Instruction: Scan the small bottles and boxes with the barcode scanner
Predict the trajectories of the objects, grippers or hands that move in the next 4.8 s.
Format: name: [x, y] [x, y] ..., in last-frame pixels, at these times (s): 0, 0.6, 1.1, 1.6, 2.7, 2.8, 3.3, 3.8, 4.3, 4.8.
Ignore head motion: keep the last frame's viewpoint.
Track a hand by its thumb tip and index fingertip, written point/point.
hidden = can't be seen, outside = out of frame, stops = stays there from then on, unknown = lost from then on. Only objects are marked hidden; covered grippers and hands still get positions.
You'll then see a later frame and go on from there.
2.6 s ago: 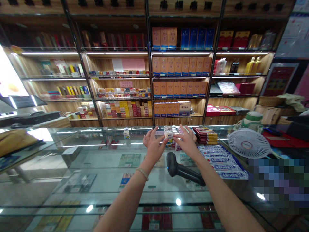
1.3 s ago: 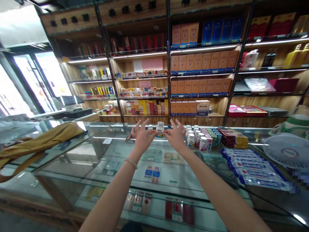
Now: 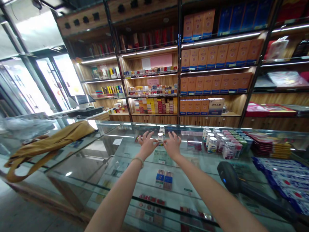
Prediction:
small white gum bottle with yellow-green label: [160, 138] [161, 134] [160, 132] stops
left hand: [158, 144]/[158, 143] [158, 140]/[158, 139] [159, 139]/[159, 138] [159, 139]/[158, 135] [172, 125]/[168, 113] [177, 124]/[172, 113] [200, 127]/[194, 116] [207, 130]/[202, 121] [206, 136]/[202, 129] [210, 144]/[208, 142]
right hand: [164, 142]/[164, 143] [164, 138]/[164, 139] [164, 139]/[163, 138] [165, 139]/[165, 136] [179, 129]/[183, 116] [184, 128]/[188, 116] [221, 132]/[221, 118] [229, 135]/[227, 124] [221, 140]/[218, 132] [216, 144]/[216, 140]

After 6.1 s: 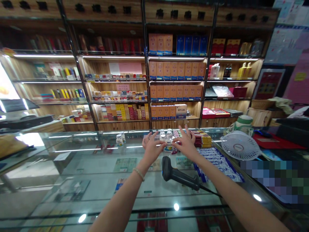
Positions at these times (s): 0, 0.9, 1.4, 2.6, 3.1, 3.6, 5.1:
small white gum bottle with yellow-green label: [169, 140] [173, 143] [171, 144] [170, 142] [168, 143] [165, 142] [163, 142]
black handheld barcode scanner: [177, 175] [177, 175] [177, 175] [177, 175] [177, 175] [177, 175] [182, 166]
left hand: [165, 144]/[165, 145] [173, 149]/[170, 139] [173, 149]/[168, 144] [169, 149]/[167, 137] [166, 149]/[164, 141] [165, 148]/[162, 139] [163, 147]/[160, 139]
right hand: [172, 143]/[173, 144] [177, 141]/[178, 138] [175, 143]/[176, 141] [180, 144]/[180, 138] [179, 144]/[176, 138] [175, 149]/[175, 136] [180, 172]/[181, 160]

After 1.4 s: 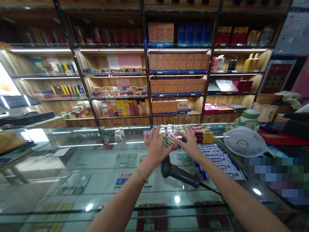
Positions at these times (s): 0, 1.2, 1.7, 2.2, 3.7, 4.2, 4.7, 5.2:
small white gum bottle with yellow-green label: [170, 140] [169, 138] [166, 139] [163, 138] [161, 138] stops
black handheld barcode scanner: [177, 172] [177, 172] [177, 172] [177, 172] [181, 164] [182, 165] [177, 164] [176, 167]
left hand: [173, 145]/[167, 140] [168, 146]/[166, 133] [165, 145]/[163, 137] [164, 144]/[161, 136] [161, 143]/[159, 135] stops
right hand: [174, 139]/[175, 137] [180, 140]/[179, 134] [178, 140]/[176, 134] [174, 146]/[174, 131] [179, 170]/[180, 157] [181, 171]/[181, 160] [177, 167]/[177, 159] [174, 170]/[176, 162]

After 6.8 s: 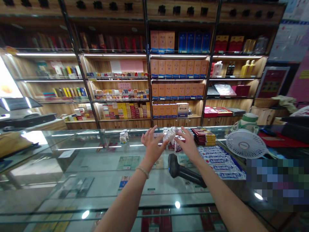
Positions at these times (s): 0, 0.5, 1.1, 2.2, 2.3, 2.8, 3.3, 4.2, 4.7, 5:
small white gum bottle with yellow-green label: [169, 135] [173, 139] [174, 139] [169, 128] [165, 128] [133, 132] [116, 148] [118, 148] [120, 145] [120, 144]
left hand: [168, 140]/[165, 137] [169, 140]/[168, 146] [175, 145]/[169, 137] [165, 134]/[165, 133] [161, 133]/[161, 132] unknown
right hand: [175, 138]/[174, 135] [176, 139]/[174, 134] [175, 138]/[177, 135] [173, 130]/[173, 131] [169, 129]/[170, 130] [137, 134]/[139, 134] [120, 150]/[121, 150] [123, 150]/[123, 150] [124, 147]/[124, 148] [124, 147]/[124, 147]

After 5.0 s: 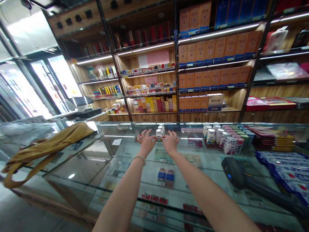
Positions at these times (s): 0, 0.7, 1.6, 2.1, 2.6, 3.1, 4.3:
left hand: [156, 139]/[156, 139] [156, 139]/[156, 137] [151, 132]/[147, 122] [161, 126]/[157, 117] [184, 123]/[179, 114] [201, 123]/[196, 116] [207, 135]/[206, 134]
right hand: [163, 138]/[162, 138] [163, 138]/[162, 137] [165, 133]/[167, 122] [178, 129]/[178, 117] [207, 125]/[207, 113] [227, 124]/[225, 115] [213, 133]/[213, 133]

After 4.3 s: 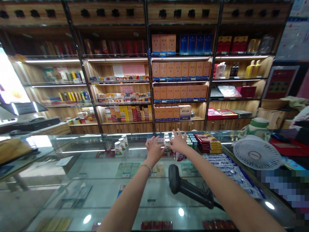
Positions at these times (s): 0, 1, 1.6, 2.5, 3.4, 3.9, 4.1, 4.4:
small white gum bottle with yellow-green label: [167, 145] [166, 153] [169, 148] [180, 147] [178, 149] [180, 148] [178, 148] [176, 148]
left hand: [165, 148]/[164, 147] [163, 158]/[162, 157] [166, 151]/[165, 150] [175, 147]/[175, 145] [175, 154]/[173, 151] [175, 152]/[173, 144] [178, 157]/[173, 141] [173, 154]/[172, 144]
right hand: [169, 146]/[170, 145] [170, 154]/[170, 154] [173, 148]/[173, 149] [182, 147]/[182, 145] [190, 145]/[186, 137] [189, 147]/[185, 141] [188, 147]/[185, 141] [186, 149]/[184, 142]

